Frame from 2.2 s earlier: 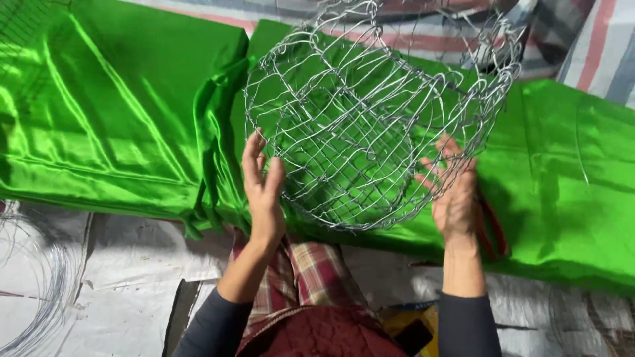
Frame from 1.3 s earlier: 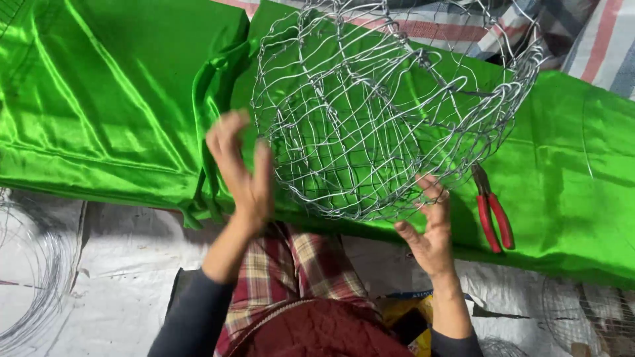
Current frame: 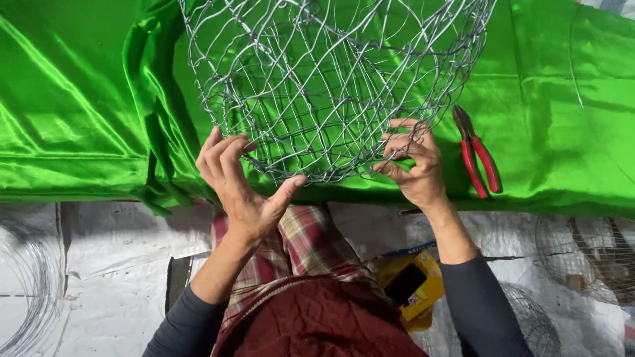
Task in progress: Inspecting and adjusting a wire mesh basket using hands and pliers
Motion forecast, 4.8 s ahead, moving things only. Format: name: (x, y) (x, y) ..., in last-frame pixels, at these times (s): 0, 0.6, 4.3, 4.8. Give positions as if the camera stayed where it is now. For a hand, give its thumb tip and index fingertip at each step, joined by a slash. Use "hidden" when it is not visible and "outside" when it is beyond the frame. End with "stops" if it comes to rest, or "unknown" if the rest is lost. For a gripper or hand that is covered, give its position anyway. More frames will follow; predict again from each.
wire mesh basket: (327, 69) (322, 65) (323, 93) (327, 90)
black smartphone: (405, 284) (405, 284) hidden (377, 264)
left hand: (309, 180)/(254, 143) (186, 77)/(186, 42) (309, 167)/(281, 139) (315, 169)/(288, 140)
right hand: (370, 167)/(384, 160) (458, 98)/(454, 54) unknown

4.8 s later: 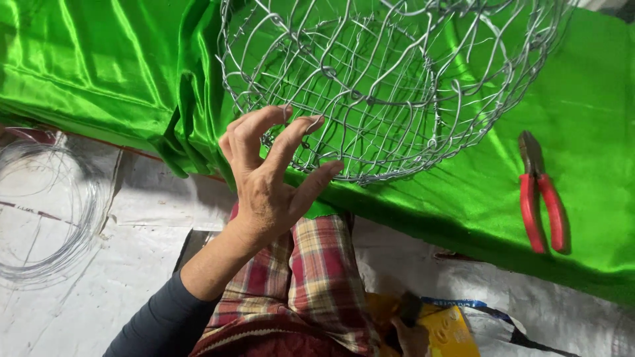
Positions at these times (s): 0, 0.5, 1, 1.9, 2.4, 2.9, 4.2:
wire mesh basket: (377, 69) (380, 90) stops
black smartphone: (408, 310) (424, 334) (355, 323) (351, 308) (358, 317) (357, 318) (371, 303)
left hand: (342, 163)/(317, 119) (397, 291)/(396, 262) (417, 302)/(399, 293) (385, 196)/(420, 216) (382, 195)/(415, 216) (380, 194)/(417, 215) (378, 190)/(419, 208)
right hand: (391, 329)/(412, 336) outside/(409, 327) (360, 356)/(374, 305) (354, 315)/(371, 298) (374, 294)/(370, 300) (373, 299)/(370, 297) (370, 344)/(392, 279)

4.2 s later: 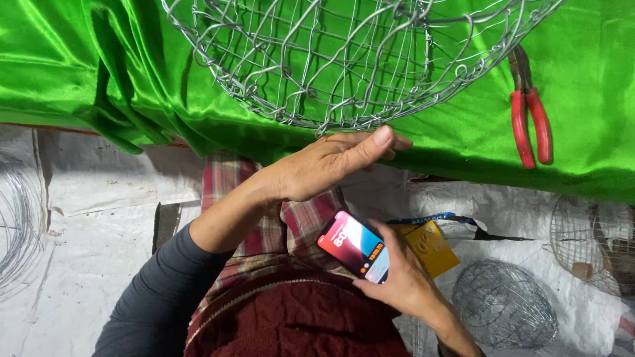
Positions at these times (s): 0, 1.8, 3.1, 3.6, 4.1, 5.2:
wire mesh basket: (347, 45) outside outside outside outside outside
black smartphone: (357, 248) (404, 281) hidden hidden (416, 293) (416, 293)
left hand: (378, 136)/(408, 150) (346, 145)/(361, 93) (342, 155)/(358, 108) outside outside outside
right hand: (361, 284)/(374, 223) (406, 274)/(408, 267) (428, 147)/(449, 128) (577, 47)/outside (599, 41)/outside (519, 80)/(486, 66)

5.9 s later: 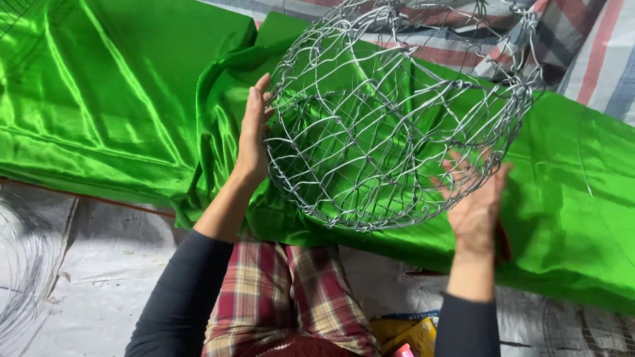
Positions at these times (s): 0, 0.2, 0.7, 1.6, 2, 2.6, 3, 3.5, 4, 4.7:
wire mesh basket: (395, 111) (393, 106) (385, 119) (385, 120) (377, 120) (407, 111) (404, 104) (399, 115) (396, 115) (388, 116)
left hand: (257, 91)/(268, 72) (247, 73)/(268, 55) (282, 43)/(309, 54) (338, 246)/(335, 240) (384, 259)/(379, 222) (336, 192)/(331, 160) (338, 197)/(323, 176) (342, 199)/(324, 175) (342, 196)/(340, 191) (356, 212)/(341, 214)
right hand: (493, 186)/(491, 153) (510, 165)/(491, 135) (427, 228)/(474, 187) (506, 198)/(526, 177) (505, 149)/(511, 96) (467, 169)/(507, 133) (478, 176)/(490, 129) (479, 153)/(467, 129) (472, 152)/(460, 130) (473, 155)/(461, 135)

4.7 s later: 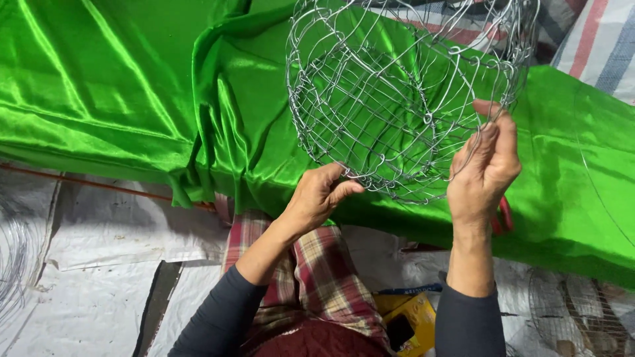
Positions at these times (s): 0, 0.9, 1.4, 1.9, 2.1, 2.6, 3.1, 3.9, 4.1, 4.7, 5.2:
wire mesh basket: (399, 87) (398, 94) (395, 96) (406, 95) (406, 95) (416, 92) (413, 92) (404, 75) (407, 87) (406, 96) (399, 100)
left hand: (362, 190)/(345, 193) (396, 199)/(404, 175) (399, 185)/(397, 170) (376, 213)/(375, 193) (358, 186)/(340, 166) (356, 41)/outside (357, 50)/(344, 19) (271, 26)/(286, 14) (293, 39)/(304, 38) (301, 58)/(306, 66) (309, 53)/(315, 57)
right hand: (489, 127)/(475, 107) (486, 131)/(484, 99) (482, 123)/(483, 98) (519, 172)/(534, 150) (441, 199)/(467, 178) (411, 191)/(436, 187) (412, 187)/(437, 187) (489, 175)/(508, 134) (502, 159)/(539, 116) (479, 149)/(502, 109) (469, 154)/(489, 118)

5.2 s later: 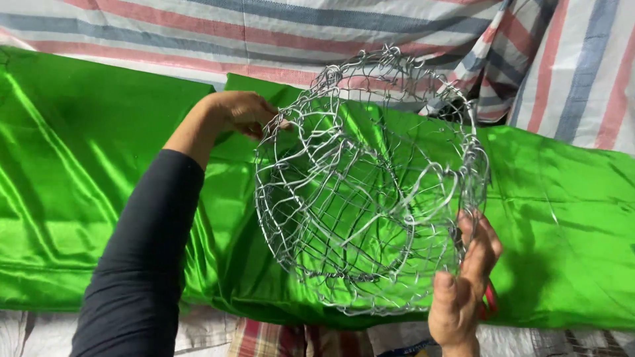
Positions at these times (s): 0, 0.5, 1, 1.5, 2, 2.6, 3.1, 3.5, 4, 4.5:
wire mesh basket: (372, 183) (371, 183) (363, 188) (354, 199) (362, 194) (359, 197) (348, 194) (370, 196) (380, 175) (372, 179)
left hand: (279, 123)/(286, 125) (278, 123)/(284, 126) (301, 91)/(312, 96) (314, 114)/(308, 115) (316, 113)/(326, 117) (344, 102)/(339, 116) (314, 90)/(321, 90) (296, 110)/(299, 104) (198, 189)/(205, 168) (235, 88)/(227, 84)
right hand: (446, 270)/(462, 215) (437, 272)/(458, 218) (431, 276)/(458, 220) (471, 264)/(460, 238) (430, 286)/(452, 228) (450, 264)/(460, 240) (460, 285)/(460, 258) (487, 246)/(486, 245) (464, 228)/(459, 197) (454, 222)/(452, 184)

